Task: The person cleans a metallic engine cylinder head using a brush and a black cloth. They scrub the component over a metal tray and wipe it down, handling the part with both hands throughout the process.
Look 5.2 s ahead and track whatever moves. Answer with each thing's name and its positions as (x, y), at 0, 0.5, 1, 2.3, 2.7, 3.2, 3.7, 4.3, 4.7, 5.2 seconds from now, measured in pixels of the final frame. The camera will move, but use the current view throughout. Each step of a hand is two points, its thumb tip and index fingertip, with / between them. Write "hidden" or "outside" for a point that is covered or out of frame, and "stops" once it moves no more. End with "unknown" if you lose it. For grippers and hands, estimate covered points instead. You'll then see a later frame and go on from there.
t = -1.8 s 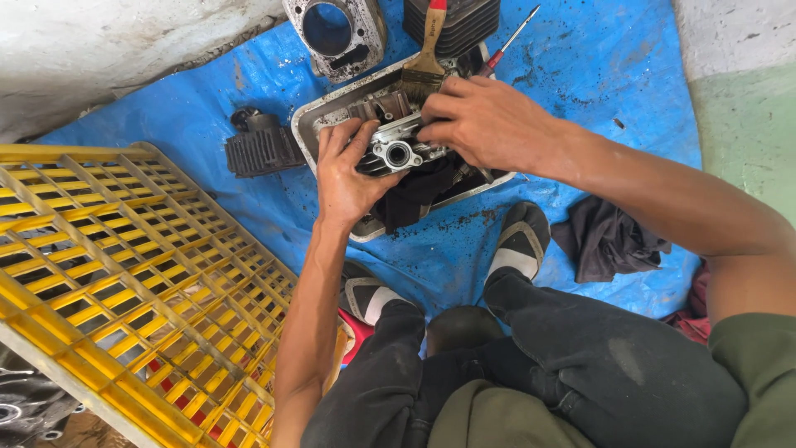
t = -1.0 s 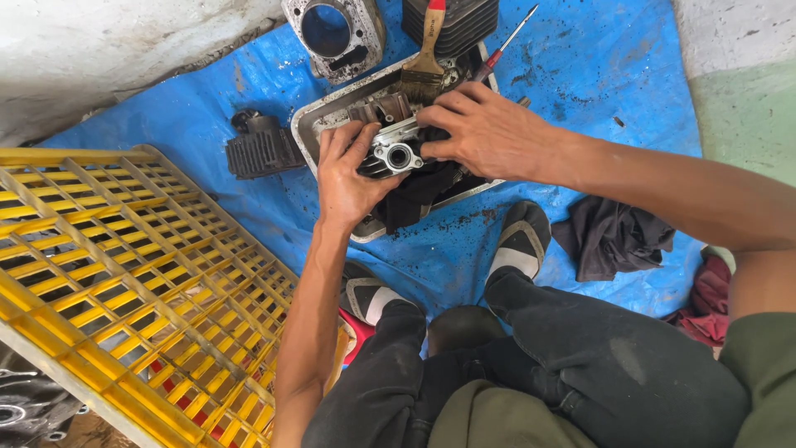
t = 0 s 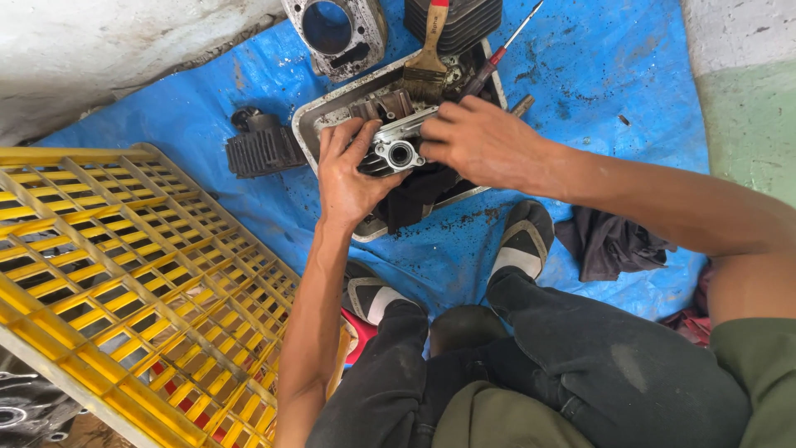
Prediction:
black wiping cloth: (427, 182) (428, 182) (420, 188) (422, 188) (429, 184) (432, 180) (451, 161) (449, 151) (454, 132) (440, 118)
left hand: (402, 170)/(377, 122) (403, 172)/(379, 121) (401, 171)/(377, 120) (402, 170)/(378, 120) (403, 169)/(378, 119) (401, 172)/(377, 120) (415, 162)/(380, 120) (422, 164)/(384, 130) (414, 160)/(373, 127) (385, 154)/(351, 132)
right hand: (446, 159)/(425, 145) (444, 160)/(431, 157) (436, 160)/(411, 146) (432, 158)/(412, 142) (441, 156)/(419, 137) (460, 157)/(428, 149) (454, 138)/(453, 125) (429, 125)/(440, 113) (482, 77)/(477, 60) (427, 120)/(428, 93)

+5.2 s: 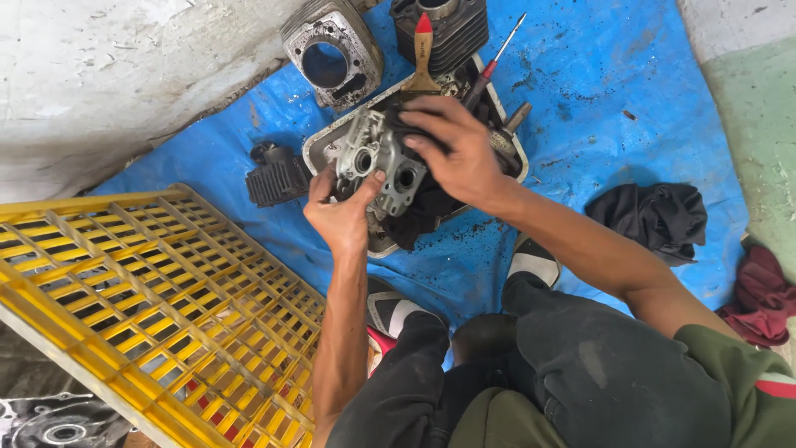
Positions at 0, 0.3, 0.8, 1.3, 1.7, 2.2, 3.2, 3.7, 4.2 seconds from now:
black wiping cloth: (420, 139) (443, 134) (420, 189) (419, 196) (421, 198) (425, 201) (403, 136) (435, 191) (436, 190)
left hand: (378, 176)/(347, 159) (377, 177)/(359, 166) (379, 179)/(358, 163) (372, 176)/(350, 160) (380, 179)/(352, 160) (383, 180)/(357, 157) (416, 198)/(367, 145) (416, 201)/(372, 144) (418, 200)/(375, 143)
right hand: (408, 142)/(406, 119) (409, 172)/(383, 159) (398, 157)/(384, 142) (399, 165)/(381, 148) (397, 148)/(384, 125) (393, 142)/(384, 123) (409, 146)/(398, 127) (426, 144)/(402, 129) (424, 143)/(403, 133)

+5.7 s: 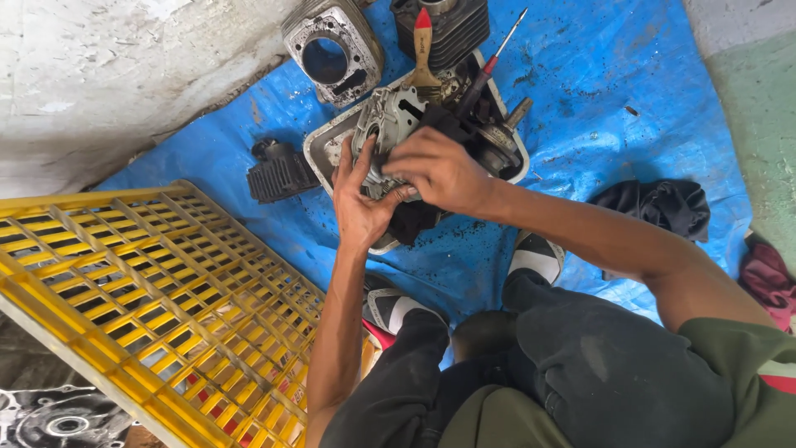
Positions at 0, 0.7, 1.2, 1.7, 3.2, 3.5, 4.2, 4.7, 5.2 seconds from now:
silver engine cylinder head: (388, 139) (390, 140) (394, 145) (406, 152) (410, 178) (412, 178) (415, 178) (414, 180) (424, 174)
black wiping cloth: (445, 129) (445, 130) (446, 175) (437, 120) (420, 132) (426, 137) (433, 144) (432, 142) (440, 110)
left hand: (415, 193)/(371, 137) (413, 192)/(372, 137) (417, 200)/(380, 144) (431, 206)/(393, 151) (445, 220)/(384, 144) (445, 219)/(384, 144) (446, 219)/(385, 145) stops
right hand: (400, 161)/(391, 153) (412, 183)/(397, 178) (411, 128)/(402, 117) (421, 87)/(423, 80) (411, 136)/(408, 122) (409, 135)/(406, 123) (415, 141)/(411, 130) (415, 144)/(412, 133) (429, 81)/(425, 70)

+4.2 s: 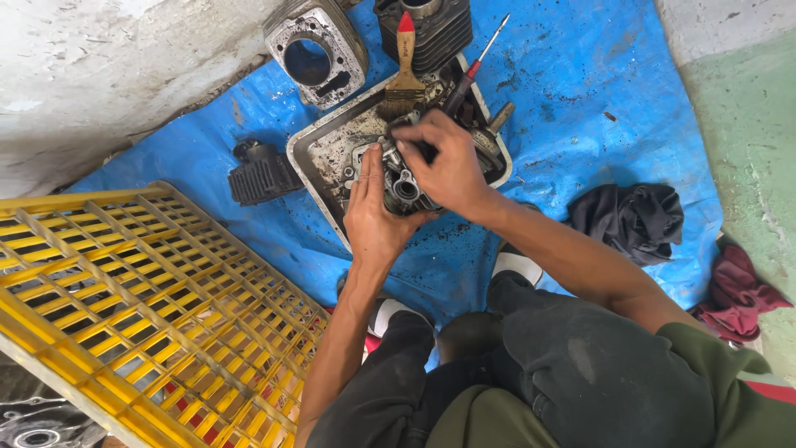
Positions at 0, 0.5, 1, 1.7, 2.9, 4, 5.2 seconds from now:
silver engine cylinder head: (402, 178) (402, 180) (411, 174) (402, 182) (414, 176) (409, 180) (417, 184)
black wiping cloth: (420, 144) (419, 142) (426, 111) (419, 143) (431, 126) (406, 117) (411, 142)
left hand: (434, 219)/(372, 145) (433, 216)/(377, 148) (432, 220)/(378, 147) (431, 220)/(375, 148) (433, 221)/(379, 146) (423, 227)/(373, 148) (439, 217)/(388, 153)
right hand: (402, 142)/(397, 130) (402, 145)/(399, 133) (416, 81)/(411, 70) (401, 146)/(399, 134) (408, 90)/(406, 83) (388, 105)/(379, 100) (412, 128)/(403, 138)

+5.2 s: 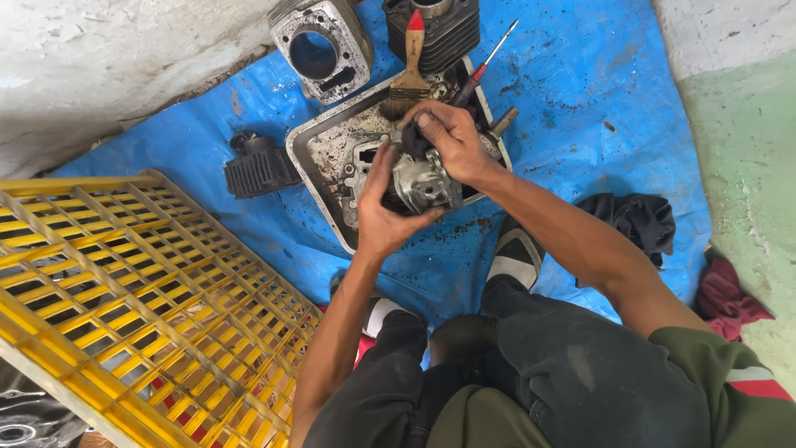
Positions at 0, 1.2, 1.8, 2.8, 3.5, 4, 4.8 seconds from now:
silver engine cylinder head: (419, 177) (398, 159) (398, 158) (398, 156) (398, 157) (389, 155) (377, 159)
black wiping cloth: (417, 134) (440, 127) (428, 148) (429, 146) (428, 148) (423, 145) (390, 164)
left hand: (439, 212)/(392, 144) (406, 208)/(391, 156) (408, 205)/(391, 155) (408, 205)/(390, 152) (407, 205)/(390, 151) (396, 203)/(381, 152) (396, 218)/(354, 122)
right hand: (419, 119)/(408, 129) (469, 101)/(453, 104) (429, 161)/(424, 146) (429, 163)/(425, 144) (430, 166)/(426, 145) (424, 169)/(422, 138) (403, 183)/(399, 158)

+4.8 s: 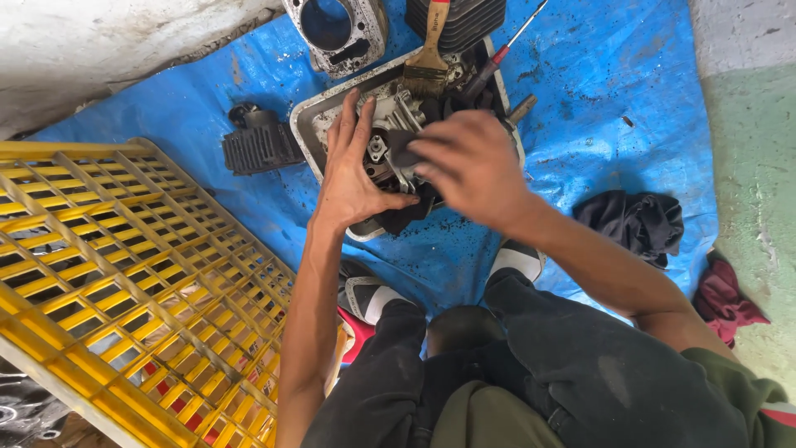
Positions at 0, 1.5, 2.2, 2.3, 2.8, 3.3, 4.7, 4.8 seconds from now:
black wiping cloth: (410, 147) (425, 161) (412, 146) (417, 154) (426, 150) (422, 153) (425, 149) (422, 156)
left hand: (410, 203)/(371, 97) (404, 204)/(384, 98) (410, 198)/(379, 96) (407, 202)/(378, 97) (413, 203)/(383, 99) (412, 204)/(384, 98) (417, 202)/(399, 108) (420, 202)/(398, 108)
right hand: (422, 168)/(421, 140) (429, 208)/(406, 178) (416, 193)/(404, 152) (421, 205)/(407, 167) (423, 200)/(420, 157) (425, 195)/(424, 155) (430, 182)/(425, 148) (424, 196)/(417, 162)

